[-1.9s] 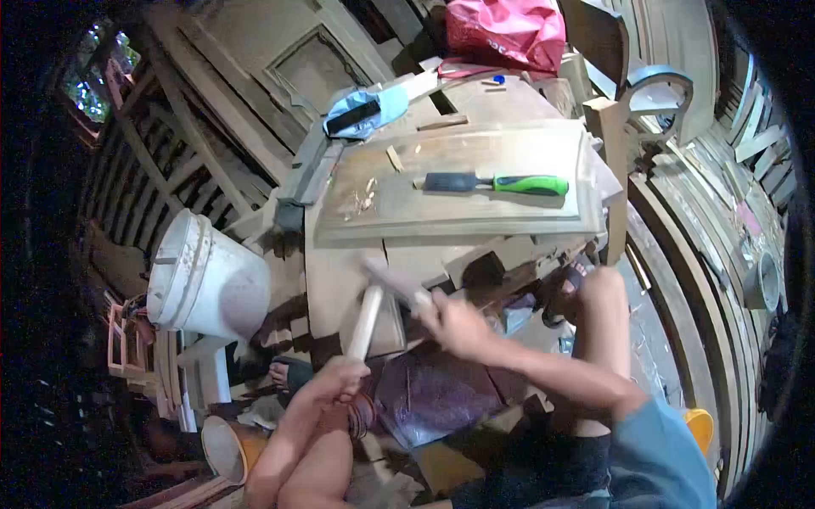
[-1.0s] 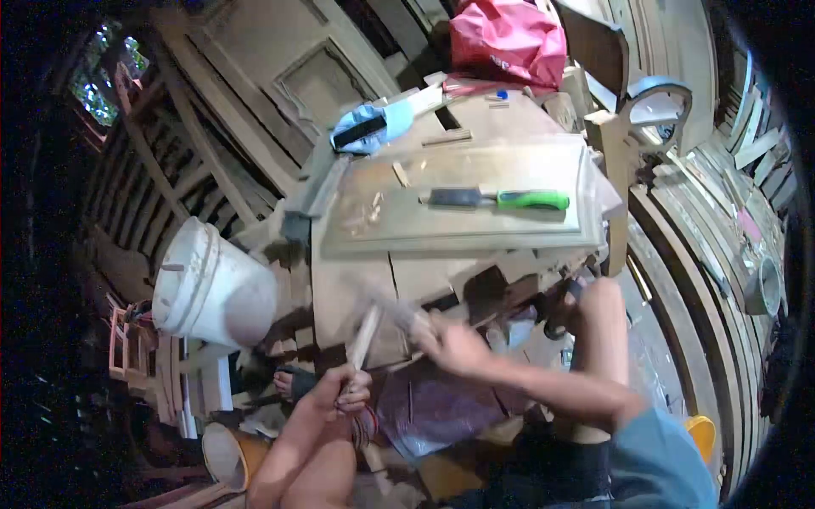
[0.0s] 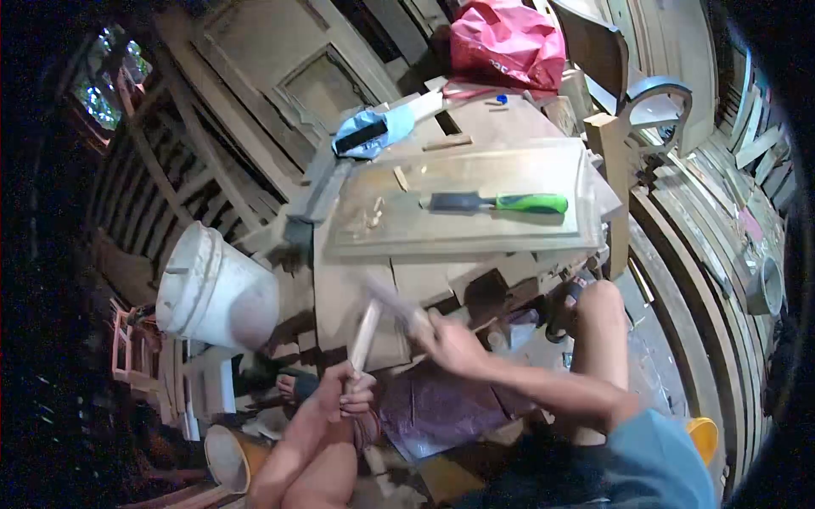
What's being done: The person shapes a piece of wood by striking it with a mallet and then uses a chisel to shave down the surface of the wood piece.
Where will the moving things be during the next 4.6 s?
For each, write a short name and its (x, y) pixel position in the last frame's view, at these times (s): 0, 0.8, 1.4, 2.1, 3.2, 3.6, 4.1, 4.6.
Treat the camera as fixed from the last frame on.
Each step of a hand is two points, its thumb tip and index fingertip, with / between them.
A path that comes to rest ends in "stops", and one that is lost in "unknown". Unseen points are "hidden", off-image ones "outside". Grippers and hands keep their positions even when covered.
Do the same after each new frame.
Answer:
curved pale wood piece: (363, 341) (364, 348) (375, 346) (370, 348) (368, 345) (371, 349) (374, 351) (378, 359)
wooden sanding stick: (401, 307) (396, 338) (396, 354) (407, 306) (413, 310) (403, 307) (402, 314) (395, 317)
left hand: (354, 370)/(348, 386) (377, 369)/(363, 388) (391, 380)/(373, 395) (387, 377)/(374, 390) (377, 373)/(356, 352) (376, 374)/(377, 380) (384, 402)/(380, 403) (399, 387)/(388, 402)
right hand: (414, 333)/(431, 323) (416, 353)/(428, 337) (423, 379)/(433, 356) (424, 330)/(440, 326) (429, 330)/(447, 324) (422, 332)/(440, 322) (418, 336)/(435, 327) (416, 338)/(429, 325)

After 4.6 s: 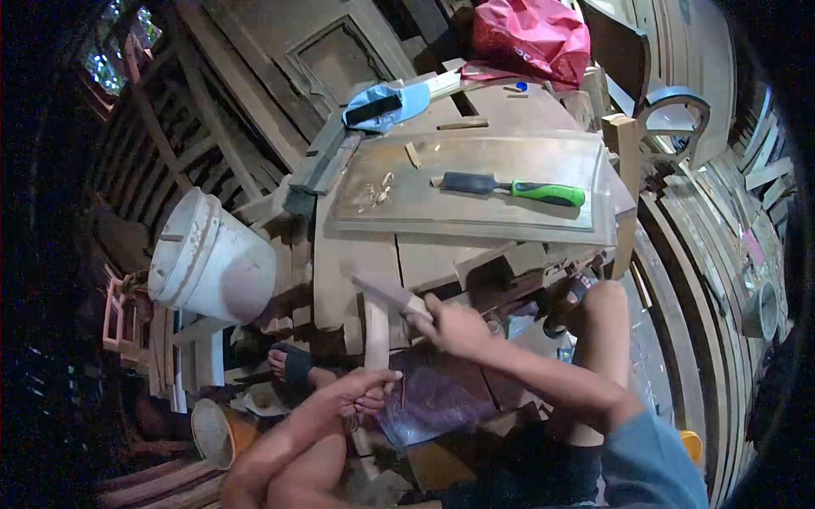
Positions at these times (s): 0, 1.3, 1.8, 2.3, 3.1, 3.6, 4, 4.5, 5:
curved pale wood piece: (377, 341) (386, 329) (398, 306) (412, 310) (407, 272) (408, 266) (419, 262) (419, 270) (420, 276)
wooden sanding stick: (400, 299) (455, 187) (511, 143) (528, 144) stops
left hand: (397, 373)/(385, 388) (396, 372)/(382, 376) (396, 348)/(382, 349) (404, 345)/(394, 329) (396, 300)/(404, 272) (369, 300)/(373, 273) (361, 297)/(350, 275) (365, 302)/(353, 289) (373, 305)/(362, 293)
right hand: (419, 322)/(433, 309) (473, 216)/(482, 189) (524, 163)/(529, 145) (466, 283)/(429, 270) (454, 273)/(436, 239) (463, 260)/(446, 231) (477, 250)/(462, 218) (476, 252)/(458, 222) (470, 267)/(450, 238)

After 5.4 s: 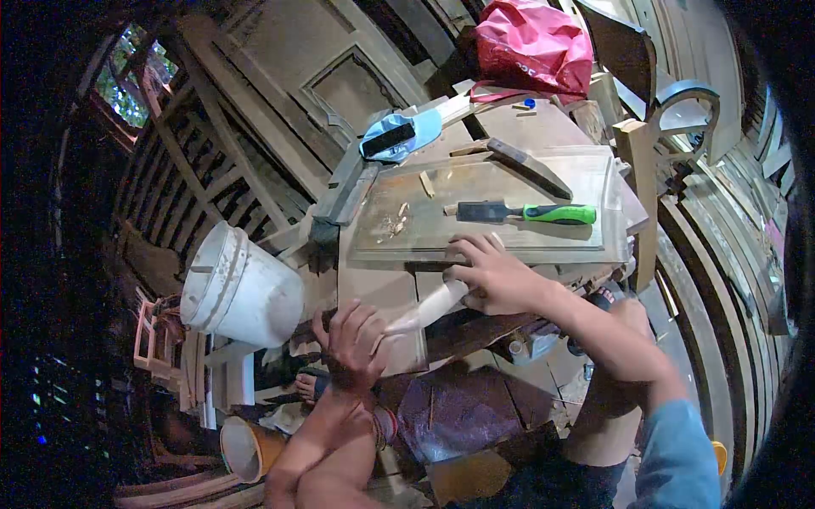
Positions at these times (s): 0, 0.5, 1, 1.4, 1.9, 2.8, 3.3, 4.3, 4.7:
curved pale wood piece: (434, 304) (442, 304) (443, 310) (430, 321) (437, 288) (433, 291) (428, 281) (421, 285) (412, 293)
left hand: (389, 337)/(378, 325) (400, 342)/(389, 327) (409, 342)/(401, 326) (422, 354)/(400, 326) (415, 339)/(399, 305) (397, 337)/(380, 308) (388, 332)/(363, 303) (385, 343)/(345, 313) (383, 350)/(347, 328)
right hand: (473, 297)/(457, 275) (464, 314)/(445, 286) (457, 327)/(439, 298) (445, 344)/(425, 312) (463, 281)/(434, 252) (482, 235)/(465, 235) (493, 209)/(476, 209) (494, 206)/(471, 204) (478, 220)/(458, 223)

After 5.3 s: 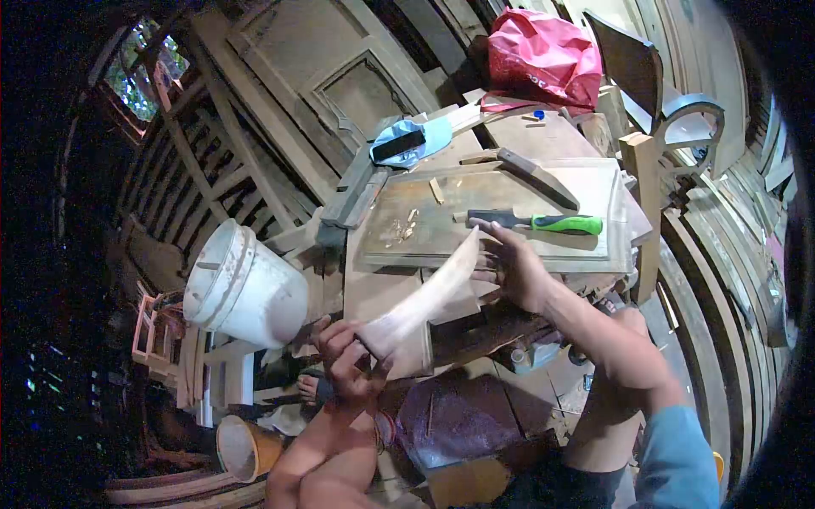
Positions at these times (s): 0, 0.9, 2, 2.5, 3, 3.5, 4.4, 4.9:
curved pale wood piece: (425, 299) (400, 280) (412, 286) (410, 287) (407, 284) (405, 280) (405, 272) (406, 265)
left hand: (396, 355)/(364, 344) (335, 321)/(326, 322) (321, 315)/(332, 304) (320, 315)/(329, 307) (320, 315)/(331, 303) (318, 315)/(332, 308) (319, 315)/(331, 306) (320, 314)/(334, 301)
right hand: (498, 219)/(470, 225) (479, 242)/(470, 228) (488, 231)/(487, 253) stops

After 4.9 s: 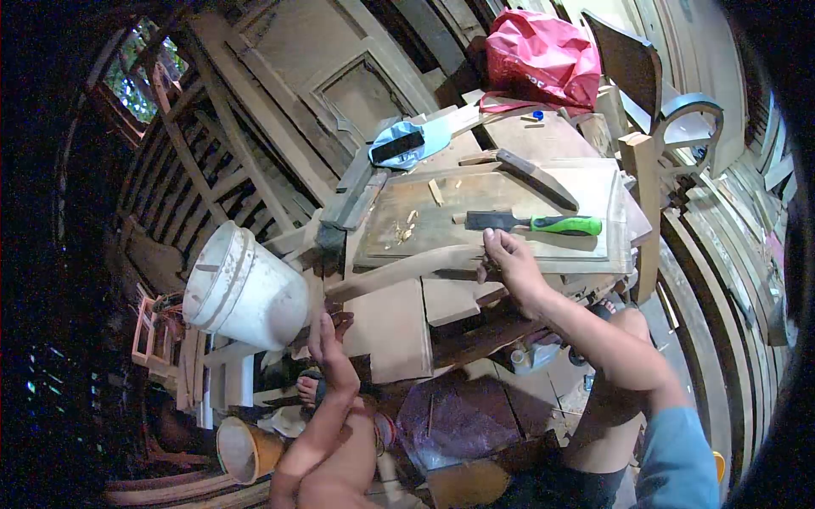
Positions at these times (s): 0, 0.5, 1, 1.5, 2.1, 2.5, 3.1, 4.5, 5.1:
curved pale wood piece: (405, 267) (404, 262) (406, 261) (407, 280) (405, 282) (394, 282) (345, 307) (365, 320) (382, 330)
green-handled chisel: (531, 223) (531, 223) (531, 223) (531, 223) (531, 223) (531, 223) (531, 223) (496, 246) (475, 283)
left hand: (319, 317)/(333, 303) (319, 318)/(332, 304) (318, 318)/(330, 303) (318, 318)/(333, 307) (318, 317)/(332, 306) (322, 316)/(319, 308) (317, 320)/(281, 315) (369, 330)/(357, 307) (382, 344)/(381, 306)
right hand: (488, 227)/(487, 255) (487, 229)/(482, 252) (491, 226)/(482, 256) (486, 229)/(482, 257) (483, 234)/(486, 262) (473, 247)/(475, 271) (451, 295)/(461, 287) (532, 256)/(521, 232) (526, 275)/(501, 260)

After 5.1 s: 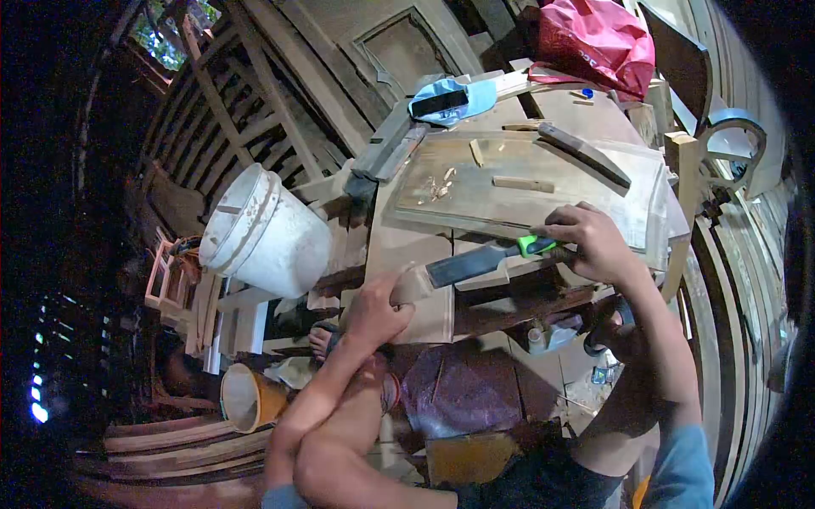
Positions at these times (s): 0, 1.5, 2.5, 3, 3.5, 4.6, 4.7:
curved pale wood piece: (407, 288) (407, 326) (419, 341) (409, 323) (396, 293) stops
green-handled chisel: (512, 251) (510, 295) (512, 299) (511, 277) (506, 242) stops
left hand: (405, 302)/(409, 262) (406, 335)/(421, 305) (415, 354)/(426, 325) (414, 334)/(414, 311) (412, 300)/(397, 284) (422, 298)/(398, 283) (425, 299)/(400, 283)
right hand: (565, 252)/(542, 231) (555, 293)/(530, 270) (537, 289)/(525, 269) (542, 269)/(532, 248) (541, 242)/(537, 226) (529, 246)/(531, 226) (530, 244)/(532, 223)

